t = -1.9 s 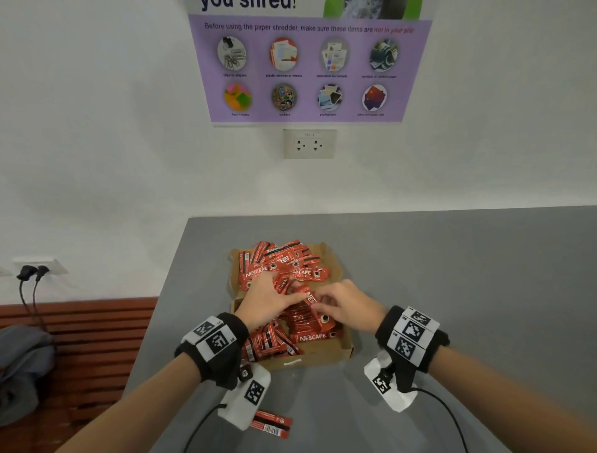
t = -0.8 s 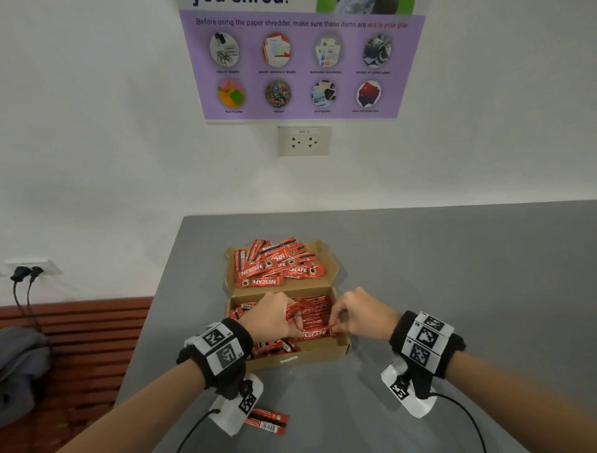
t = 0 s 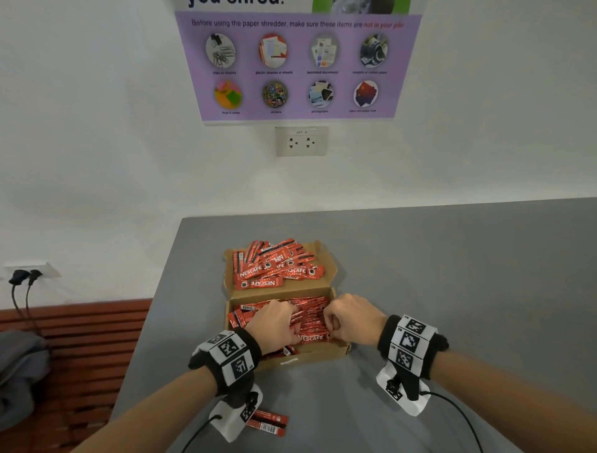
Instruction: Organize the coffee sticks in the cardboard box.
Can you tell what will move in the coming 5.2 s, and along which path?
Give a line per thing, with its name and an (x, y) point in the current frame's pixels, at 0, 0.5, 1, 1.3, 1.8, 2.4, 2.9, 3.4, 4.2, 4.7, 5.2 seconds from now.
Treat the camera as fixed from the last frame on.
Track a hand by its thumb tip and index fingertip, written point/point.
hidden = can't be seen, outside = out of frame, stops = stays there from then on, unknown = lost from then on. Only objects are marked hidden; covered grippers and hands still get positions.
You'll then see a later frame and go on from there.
red Nescafe coffee stick: hidden (276, 286) (293, 275) (296, 287) (299, 286) (302, 290) (309, 336) (307, 336) (307, 338) (312, 343) (314, 342)
left hand: (305, 334)/(300, 320) (289, 287)/(288, 295) (283, 256)/(284, 277) (285, 269)/(290, 286) (283, 283)/(280, 282) (304, 290)/(298, 285) (278, 341)/(284, 338) (271, 346)/(279, 344) (301, 333)/(301, 329) (304, 335)/(303, 325) (305, 285)/(305, 295)
right hand: (336, 329)/(335, 331) (316, 318)/(320, 312) (290, 292)/(306, 302) (306, 296)/(297, 283) (314, 285)/(311, 282) (307, 303)/(305, 295) (325, 330)/(321, 333) (324, 333)/(322, 334) (322, 337)/(322, 332) (329, 331)/(328, 326) (312, 325)/(317, 309)

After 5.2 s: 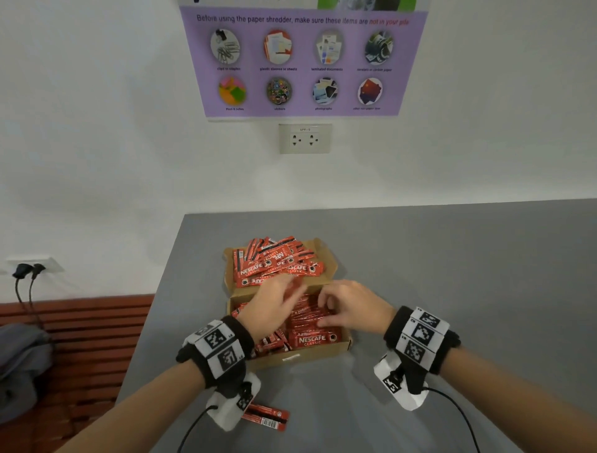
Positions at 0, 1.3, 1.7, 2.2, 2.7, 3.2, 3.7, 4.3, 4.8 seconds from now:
red Nescafe coffee stick: hidden (307, 298) (314, 306) (312, 337) stops
left hand: (307, 282)/(307, 292) (299, 274)/(296, 274) (308, 313)/(304, 312) (307, 333)/(298, 333) (304, 336)/(299, 336) (304, 336)/(297, 330) (296, 334)/(293, 332) (303, 331)/(292, 329) (273, 308)/(277, 291)
right hand: (314, 322)/(318, 306) (304, 302)/(305, 301) (315, 305)/(321, 293) (327, 334)/(325, 330) (332, 328)/(328, 333) (328, 333)/(326, 332) (328, 327)/(328, 332) (316, 326)/(325, 322) (262, 425)/(266, 392)

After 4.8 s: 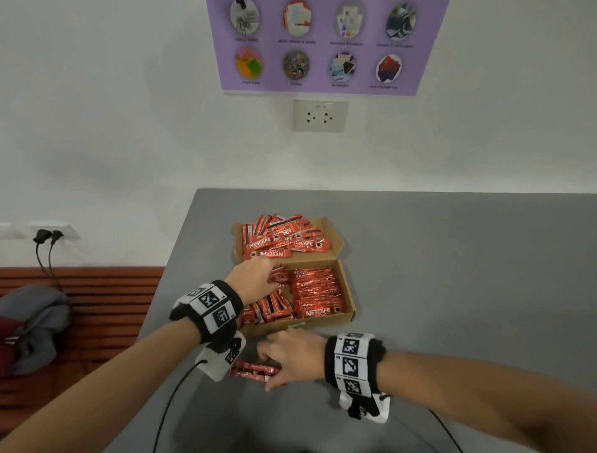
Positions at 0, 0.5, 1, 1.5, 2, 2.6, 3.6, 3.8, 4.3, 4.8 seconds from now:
red coffee stick with barcode: (256, 372) (306, 282) (314, 291) (319, 284) (325, 308) hidden hidden hidden hidden hidden
red Nescafe coffee stick: hidden hidden hidden hidden hidden hidden (302, 261) (300, 260) (316, 264) (320, 275)
red Nescafe coffee stick: hidden hidden hidden hidden hidden hidden hidden hidden (300, 259) (285, 253)
left hand: (280, 279)/(285, 264) (305, 266)/(302, 274) (309, 283)/(306, 277) (316, 292)/(311, 290) (317, 305)/(309, 308) (313, 307)/(303, 305) (314, 280)/(315, 272) (312, 274)/(313, 271) (320, 268)/(321, 257) (300, 249)/(304, 257)
right hand: (266, 384)/(271, 356) (317, 291)/(320, 291) (317, 294)/(318, 288) (321, 283)/(326, 273) (336, 307)/(332, 305) (333, 307)/(336, 304) (302, 256)/(296, 245) (312, 250)/(307, 249) (312, 254)/(314, 216) (319, 276)/(317, 268)

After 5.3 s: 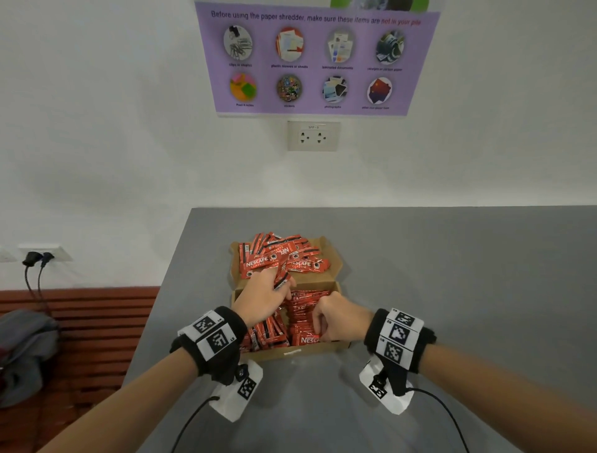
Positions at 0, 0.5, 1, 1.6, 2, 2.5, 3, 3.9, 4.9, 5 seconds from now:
red Nescafe coffee stick: (282, 276) (301, 291) (316, 282) (314, 305) (315, 321) (309, 340) (312, 339) hidden hidden hidden
left hand: (290, 277)/(296, 288) (307, 314)/(317, 304) (315, 289)/(317, 282) (307, 297)/(306, 296) (302, 331)/(298, 327) (298, 338)/(294, 342) (303, 341)/(301, 343) (295, 300)/(307, 285) (301, 273)/(304, 276) (305, 288)/(306, 282)
right hand: (320, 334)/(318, 332) (302, 295)/(299, 274) (308, 284)/(314, 260) (317, 313)/(314, 304) (314, 326)/(315, 319) (322, 341)/(316, 338) (323, 335)/(322, 335) (327, 301)/(322, 293) (311, 284)/(301, 273) (317, 281)/(305, 267)

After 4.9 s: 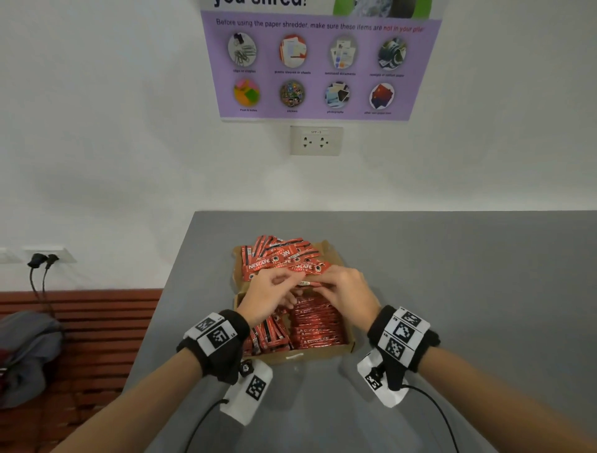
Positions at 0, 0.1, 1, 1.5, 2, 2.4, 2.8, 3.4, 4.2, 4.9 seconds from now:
red Nescafe coffee stick: (307, 282) (309, 287) (322, 280) (326, 271) (309, 288) hidden hidden hidden hidden hidden
left hand: (303, 277)/(306, 280) (307, 291)/(308, 286) (313, 290)/(317, 284) (315, 308)/(308, 286) (320, 322)/(312, 291) (318, 321)/(311, 292) (302, 290)/(309, 283) (296, 285)/(303, 293) (295, 294)/(296, 292) (282, 290)/(285, 295)
right hand: (313, 288)/(303, 276) (319, 285)/(307, 271) (321, 284)/(324, 267) (333, 275)/(332, 272) (319, 284)/(315, 286) (322, 285)/(318, 291) (320, 289)/(324, 285) (328, 292)/(330, 295) (321, 293)/(324, 295) (333, 290)/(335, 292)

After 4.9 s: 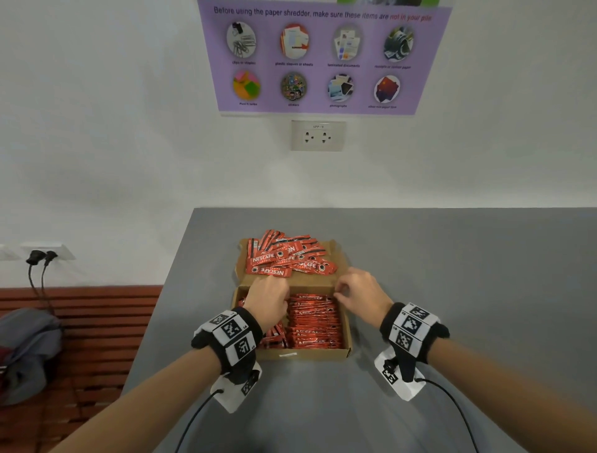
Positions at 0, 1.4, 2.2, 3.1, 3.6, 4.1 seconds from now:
left hand: (283, 290)/(286, 295) (272, 292)/(271, 299) (270, 283)/(272, 291) (269, 284)/(272, 291) (282, 286)/(280, 290) (284, 287)/(278, 292)
right hand: (335, 291)/(337, 292) (321, 295)/(318, 297) (315, 290)/(319, 294) (313, 288)/(313, 287) (319, 293)/(319, 294) (324, 287)/(325, 293)

